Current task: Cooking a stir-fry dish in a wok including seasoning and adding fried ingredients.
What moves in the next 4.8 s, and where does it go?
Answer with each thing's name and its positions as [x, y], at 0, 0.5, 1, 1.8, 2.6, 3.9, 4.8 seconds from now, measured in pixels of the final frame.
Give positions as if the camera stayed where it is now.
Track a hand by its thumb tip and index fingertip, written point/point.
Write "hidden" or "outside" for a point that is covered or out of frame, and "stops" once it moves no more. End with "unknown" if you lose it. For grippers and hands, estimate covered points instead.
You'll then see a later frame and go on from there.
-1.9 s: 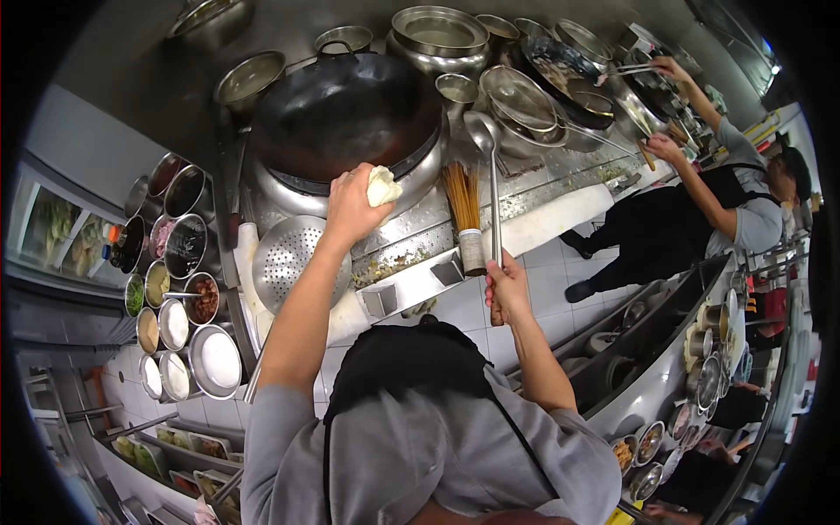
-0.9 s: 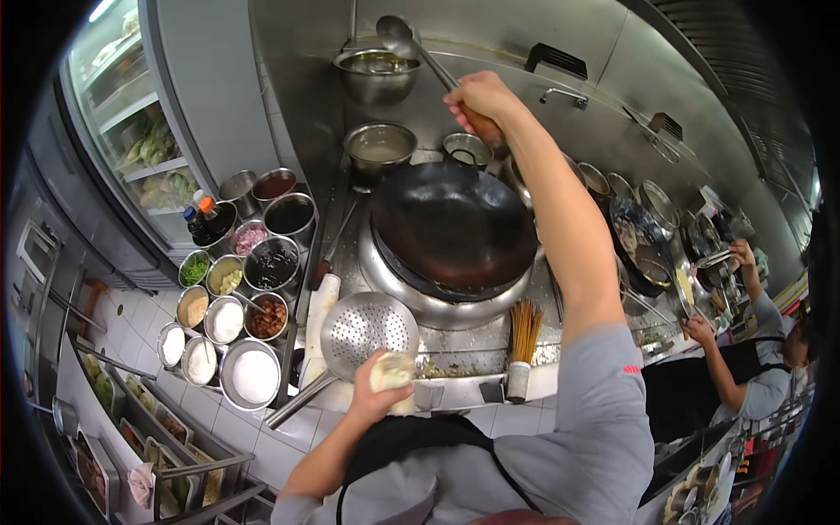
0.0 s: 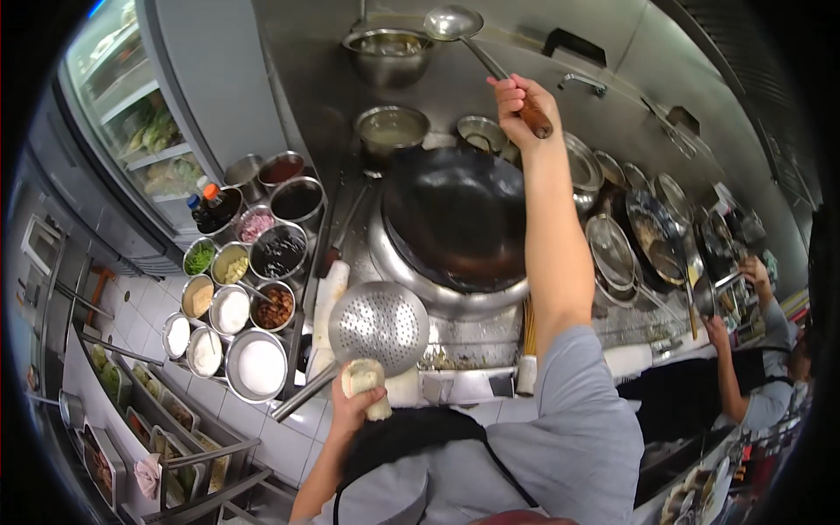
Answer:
long steel ladle with wooden handle: [486, 62] [530, 190] [543, 274] [523, 262] [548, 351] stops
folded pale yellow cloth: [366, 385] [382, 378] [443, 369] [476, 382] stops
left hand: [378, 390]/[370, 365] [397, 382]/[394, 357] [451, 381]/[447, 356] [482, 388]/[478, 348] [465, 441]/[463, 436] [488, 387]/[493, 368] [423, 426]/[425, 416]
right hand: [513, 74]/[498, 77] [544, 265]/[541, 248] [541, 338]/[547, 311] [518, 319]/[522, 297] [523, 412]/[540, 396] outside outside

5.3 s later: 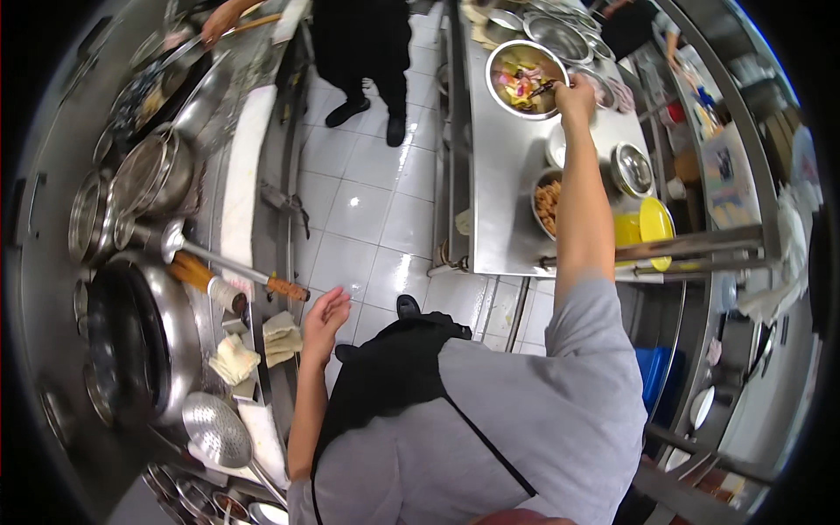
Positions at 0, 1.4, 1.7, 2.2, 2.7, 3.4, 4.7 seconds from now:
small steel ingredient bowl: [526, 80] outside outside outside outside outside outside
steel serving spoon: [230, 518] [230, 518] [226, 517] [217, 513] [226, 502] [230, 499] [219, 518]
left hand: [345, 306]/[341, 287] outside outside outside outside outside outside
right hand: [557, 83]/[563, 79] [236, 505]/[237, 498] [228, 512]/[220, 507] [219, 503]/[217, 501] [211, 480]/[217, 478] [215, 468]/[222, 471] [204, 481]/[204, 475]

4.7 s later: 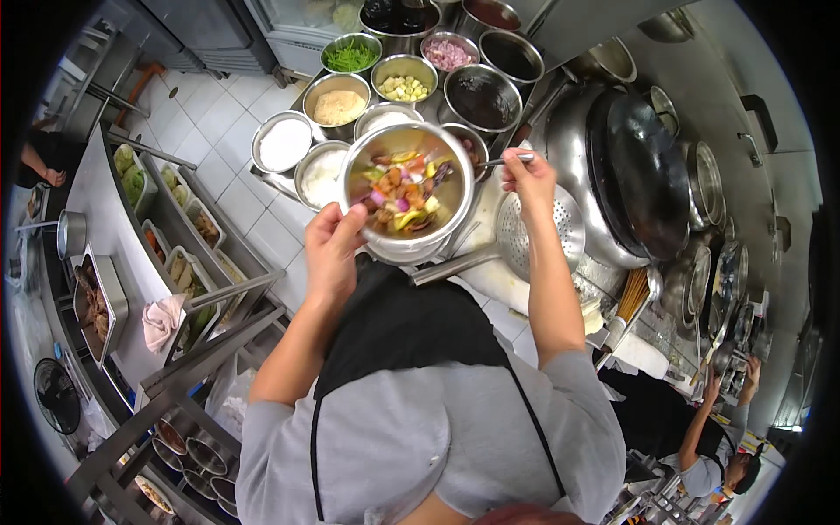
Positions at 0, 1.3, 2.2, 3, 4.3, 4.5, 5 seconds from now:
small steel ingredient bowl: [406, 185] [302, 167] [326, 112] [381, 132] [703, 192] [714, 202] [690, 219]
steel serving spoon: [499, 161] [479, 147] stops
left hand: [358, 204]/[365, 204] [289, 209]/[294, 213] [318, 138]/[318, 155] [349, 150]/[346, 165] [505, 253]/[502, 259] [494, 241]/[492, 248] [502, 248]/[489, 261]
right hand: [512, 148]/[511, 149] [404, 98]/[396, 92] [380, 67]/[368, 60] [458, 131]/[464, 137] [690, 206]/[692, 204] [704, 220]/[706, 221] [677, 237]/[676, 245]

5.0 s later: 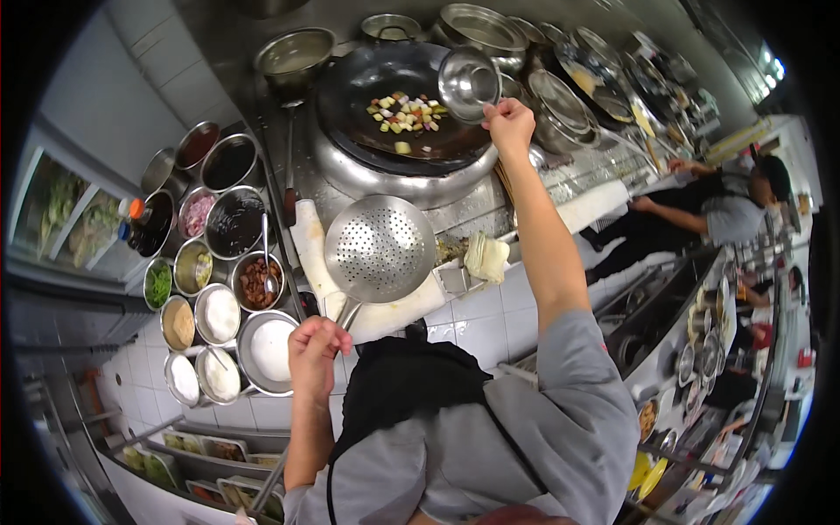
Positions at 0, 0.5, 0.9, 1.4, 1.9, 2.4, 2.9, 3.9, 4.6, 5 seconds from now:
long steel ladle with wooden handle: [557, 272] [557, 272] [557, 272] [557, 272] [598, 226] [477, 265] [191, 210] [196, 154] [193, 176] [195, 173]
small steel ingredient bowl: [469, 84] [549, 189] [657, 326] [665, 365] [665, 365] hidden hidden hidden hidden hidden
left hand: [328, 320]/[333, 336] [405, 297]/[407, 309] [507, 316]/[511, 298] [540, 312]/[536, 318] [484, 310]/[486, 328] [356, 315]/[352, 305] [329, 333]/[328, 326] [313, 347]/[310, 340] [306, 358]/[306, 353] [303, 366]/[301, 360]
right hand: [485, 107]/[492, 113] [564, 216]/[561, 218] [642, 341]/[640, 341] [617, 339]/[611, 336] [525, 264]/[526, 264] [490, 270]/[491, 266] [273, 197]/[271, 189] [229, 153]/[235, 155] [226, 167]/[231, 168] [221, 154]/[226, 157]

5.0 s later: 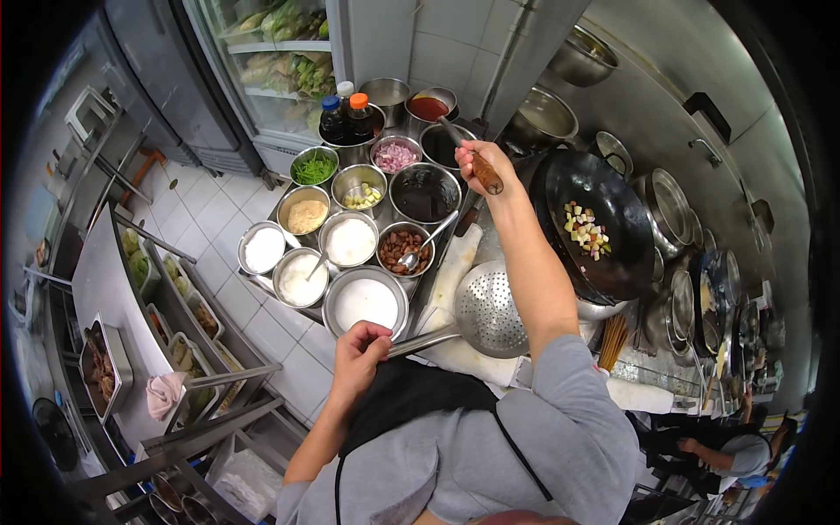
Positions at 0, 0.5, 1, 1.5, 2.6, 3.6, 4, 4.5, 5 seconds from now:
long steel ladle with wooden handle: [455, 135] [461, 135] [467, 135] [484, 179] [619, 286] [618, 305] [623, 278] [597, 301] [589, 305]
left hand: [386, 337]/[388, 332] [388, 341]/[389, 337] [395, 340]/[397, 335] [419, 335]/[423, 332] [595, 315]/[608, 288] [599, 298]/[586, 294] [600, 299]/[588, 294] [595, 294]/[582, 290] [556, 374]/[566, 339]
right hand: [463, 138]/[465, 144] [465, 136]/[467, 143] [480, 136]/[466, 142] [509, 185]/[488, 186] [617, 319]/[623, 307] [609, 329]/[607, 322] [622, 294]/[619, 287] [610, 370]/[594, 374] [550, 384]/[543, 379]

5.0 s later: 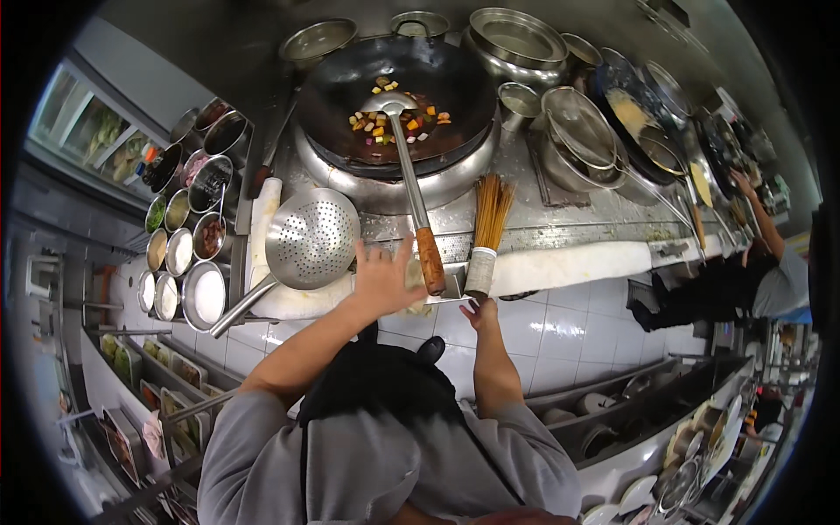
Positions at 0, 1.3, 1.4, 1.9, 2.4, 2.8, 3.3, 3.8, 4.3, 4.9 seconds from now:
long steel ladle with wooden handle: [411, 184] [428, 156] [439, 180] [434, 133] [431, 176] [489, 203] [409, 171] [404, 133] [444, 129] [451, 126]
folded pale yellow cloth: [412, 278] [327, 244] [309, 251] [328, 230] [314, 256] [297, 261] [356, 177] [368, 170] [383, 184] [375, 180]
left hand: [415, 279]/[403, 234] [345, 233]/[354, 232] [324, 238]/[334, 239] [337, 211]/[354, 210] [318, 241]/[334, 238] [300, 246]/[316, 246] [359, 148]/[377, 158] [376, 150]/[386, 152] [390, 162]/[401, 164] [383, 160]/[393, 161]
right hand: [483, 287]/[477, 285] [448, 214]/[453, 186] [472, 255]/[476, 220] [437, 177]/[445, 160] [482, 235]/[473, 191] [539, 279]/[535, 227] [431, 219]/[434, 185] [419, 166]/[417, 161] [452, 161]/[448, 159] [463, 167]/[463, 168]

